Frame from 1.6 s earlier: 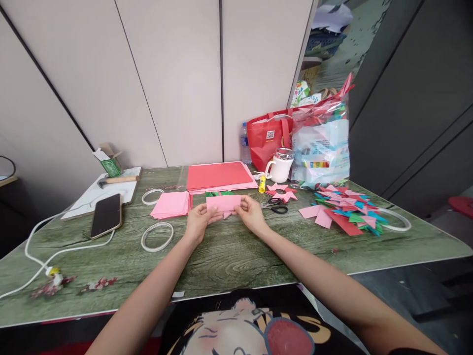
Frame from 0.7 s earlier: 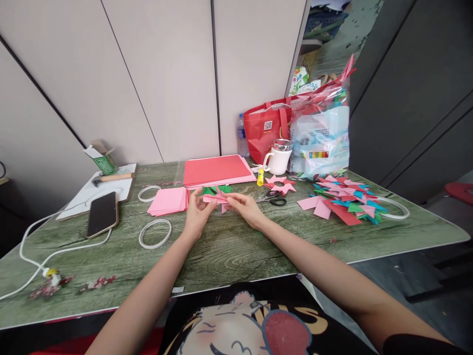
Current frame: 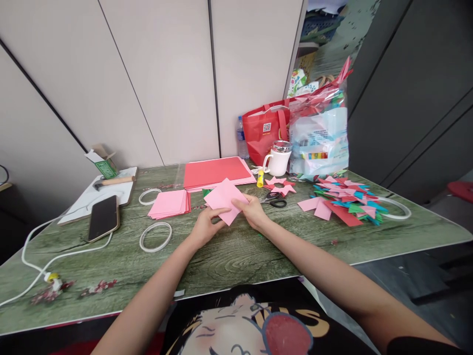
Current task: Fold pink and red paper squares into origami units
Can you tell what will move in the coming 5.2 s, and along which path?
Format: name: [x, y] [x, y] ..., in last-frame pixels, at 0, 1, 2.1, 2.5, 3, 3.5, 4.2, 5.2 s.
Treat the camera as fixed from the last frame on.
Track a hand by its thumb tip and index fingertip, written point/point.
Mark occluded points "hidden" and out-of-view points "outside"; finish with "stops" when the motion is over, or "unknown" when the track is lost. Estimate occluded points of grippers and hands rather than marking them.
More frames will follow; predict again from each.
left hand: [227, 221]/[232, 210] [219, 206]/[213, 198] [219, 206]/[211, 201] [223, 208]/[220, 200] [223, 209]/[221, 204] [222, 209]/[221, 204] [222, 209]/[222, 205] [224, 211]/[224, 210]
right hand: [233, 201]/[231, 197] [225, 210]/[223, 202] [222, 220]/[221, 203] [222, 217]/[223, 205] [222, 217]/[223, 209] [222, 217]/[223, 208] [223, 215]/[223, 207] [221, 216]/[224, 211]

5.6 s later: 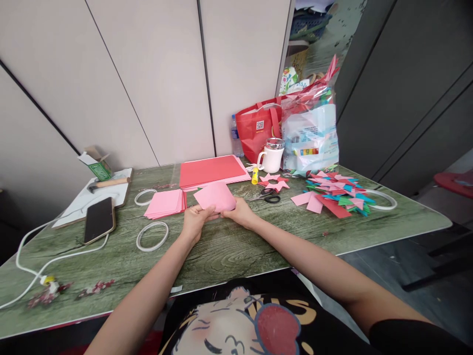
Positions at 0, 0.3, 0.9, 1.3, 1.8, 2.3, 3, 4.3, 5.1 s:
left hand: [217, 207]/[216, 205] [215, 206]/[215, 205] [220, 211]/[217, 206] [217, 210]/[215, 205] [209, 204]/[210, 205] [214, 204]/[212, 207] [211, 202]/[209, 207] [211, 208]/[211, 196] [222, 214]/[218, 197]
right hand: [221, 214]/[220, 207] [220, 215]/[218, 204] [220, 211]/[219, 203] [219, 212]/[218, 204] [220, 210]/[221, 203] [221, 208]/[221, 202] [220, 206]/[221, 201] [222, 214]/[218, 212] [222, 207]/[232, 197]

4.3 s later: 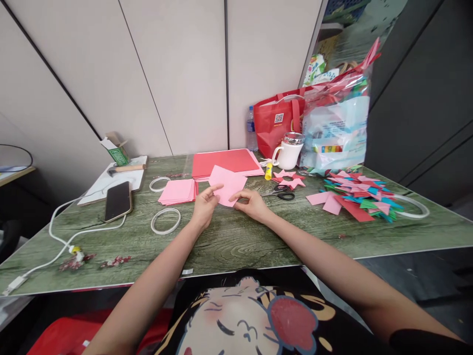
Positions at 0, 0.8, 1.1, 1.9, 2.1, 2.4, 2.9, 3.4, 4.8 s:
left hand: [223, 197]/[224, 186] [234, 204]/[231, 188] [234, 204]/[231, 188] [235, 203]/[231, 188] [234, 203]/[231, 189] [234, 204]/[232, 189] [232, 199]/[233, 188] [236, 204]/[235, 194] [233, 200]/[231, 192]
right hand: [233, 204]/[229, 202] [234, 197]/[245, 188] [235, 195]/[248, 178] [234, 197]/[236, 190] stops

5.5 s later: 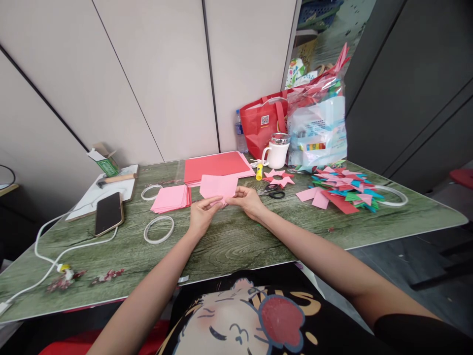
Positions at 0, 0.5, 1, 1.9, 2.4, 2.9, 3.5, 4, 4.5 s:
pink paper square: [219, 187] [218, 188] [218, 187] [220, 188] [220, 188] [219, 188] [219, 189] [227, 194] [227, 191]
left hand: [223, 204]/[221, 198] [222, 204]/[220, 197] [222, 204]/[220, 198] [226, 205]/[223, 199] [226, 206]/[223, 198] [226, 206]/[223, 198] [223, 206]/[221, 196] [229, 213]/[229, 202] [214, 197]/[214, 191]
right hand: [227, 204]/[229, 194] [229, 201]/[232, 193] [229, 201]/[231, 193] [227, 203]/[227, 194] [227, 202]/[227, 194] [227, 206]/[225, 191] [230, 201]/[228, 186] [242, 180]/[239, 182] [233, 195]/[231, 192]

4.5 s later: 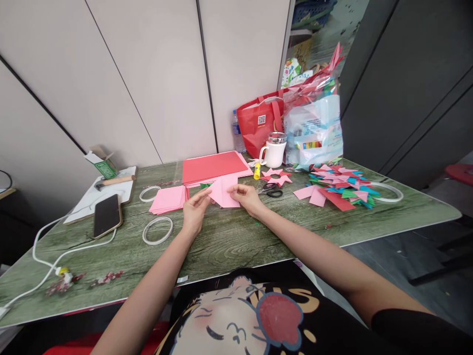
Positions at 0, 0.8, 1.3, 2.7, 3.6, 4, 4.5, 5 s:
left hand: [212, 197]/[211, 191] [213, 200]/[210, 189] [215, 201]/[210, 188] [221, 205]/[216, 189] [222, 205]/[217, 190] [222, 204]/[217, 190] [223, 206]/[219, 191] [225, 206]/[222, 196]
right hand: [231, 195]/[229, 192] [226, 212]/[219, 205] [224, 218]/[218, 209] [225, 202]/[228, 195] [224, 201]/[224, 197] stops

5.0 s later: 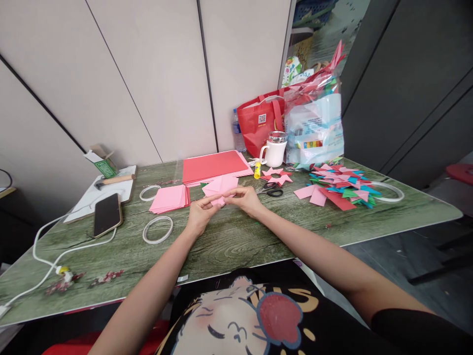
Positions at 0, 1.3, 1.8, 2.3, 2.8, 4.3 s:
pink paper square: [220, 188] [220, 188] [221, 188] [220, 188] [218, 187] [227, 206]

